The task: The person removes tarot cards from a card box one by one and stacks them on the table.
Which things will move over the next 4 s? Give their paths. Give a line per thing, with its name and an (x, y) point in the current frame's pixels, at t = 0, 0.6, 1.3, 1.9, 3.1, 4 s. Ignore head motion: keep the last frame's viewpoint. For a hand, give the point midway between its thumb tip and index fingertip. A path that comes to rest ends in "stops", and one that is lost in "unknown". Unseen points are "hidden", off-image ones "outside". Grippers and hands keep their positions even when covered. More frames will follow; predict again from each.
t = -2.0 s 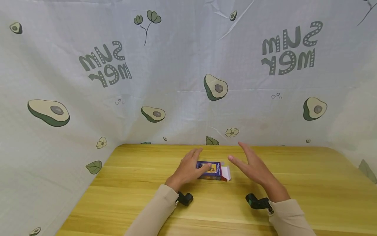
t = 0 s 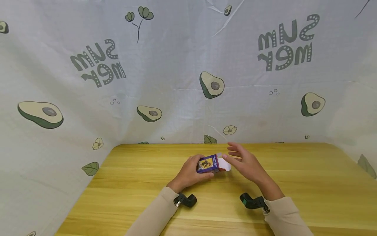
right hand: (232, 150) (231, 152) (228, 159) (226, 163) (227, 164) (235, 158)

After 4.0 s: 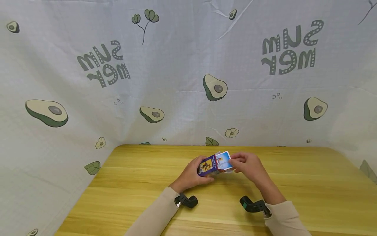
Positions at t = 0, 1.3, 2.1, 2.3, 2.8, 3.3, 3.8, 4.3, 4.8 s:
tarot card with pale figure and blue sky: (223, 161) (230, 159) (237, 156) (240, 156) (244, 157) (248, 159) (247, 163) (245, 170) (246, 173)
right hand: (237, 160) (252, 156) (259, 152) (261, 152) (264, 152) (265, 151) (263, 154) (259, 160) (258, 163)

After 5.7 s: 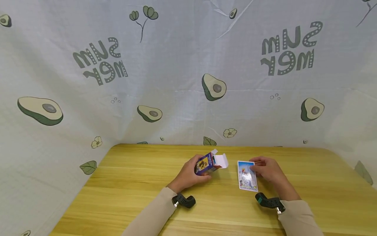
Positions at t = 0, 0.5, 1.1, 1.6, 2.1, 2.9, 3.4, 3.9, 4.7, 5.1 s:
tarot card with pale figure and blue sky: (247, 176) (248, 178) (249, 178) (249, 180) (248, 182) (249, 179) (247, 183) stops
right hand: (259, 166) (259, 169) (258, 170) (258, 170) (258, 171) (258, 169) (253, 160) (244, 154) (236, 149) (232, 152)

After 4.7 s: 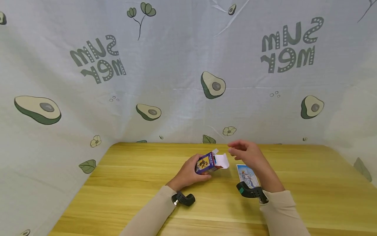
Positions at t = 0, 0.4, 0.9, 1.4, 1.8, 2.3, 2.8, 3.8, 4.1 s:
right hand: (236, 148) (232, 151) (227, 155) (226, 159) (224, 161) (224, 162) (225, 163) (228, 161) (229, 160)

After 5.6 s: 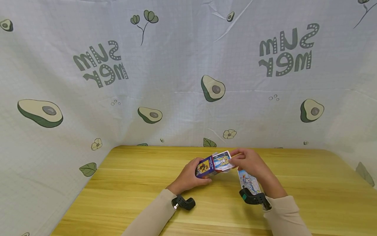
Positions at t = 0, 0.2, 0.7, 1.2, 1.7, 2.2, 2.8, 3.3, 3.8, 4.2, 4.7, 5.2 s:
tarot card with blue-robed figure: (222, 161) (223, 161) (224, 161) (226, 160) (229, 159) (232, 158) (234, 157) (239, 157) (242, 160) (245, 161) (249, 169) (252, 175)
right hand: (237, 159) (238, 159) (241, 158) (245, 157) (248, 156) (251, 154) (255, 153) (259, 154) (260, 155) (262, 155) (264, 158) (261, 162)

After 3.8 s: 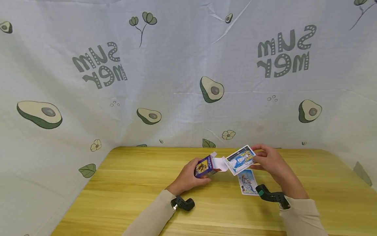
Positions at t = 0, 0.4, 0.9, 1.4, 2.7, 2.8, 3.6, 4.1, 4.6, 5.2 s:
tarot card with blue-robed figure: (241, 160) (244, 162) (248, 170) (251, 175) (250, 180) (250, 180) stops
right hand: (258, 156) (261, 155) (262, 158) (260, 163) (260, 169) (260, 169) (259, 171) stops

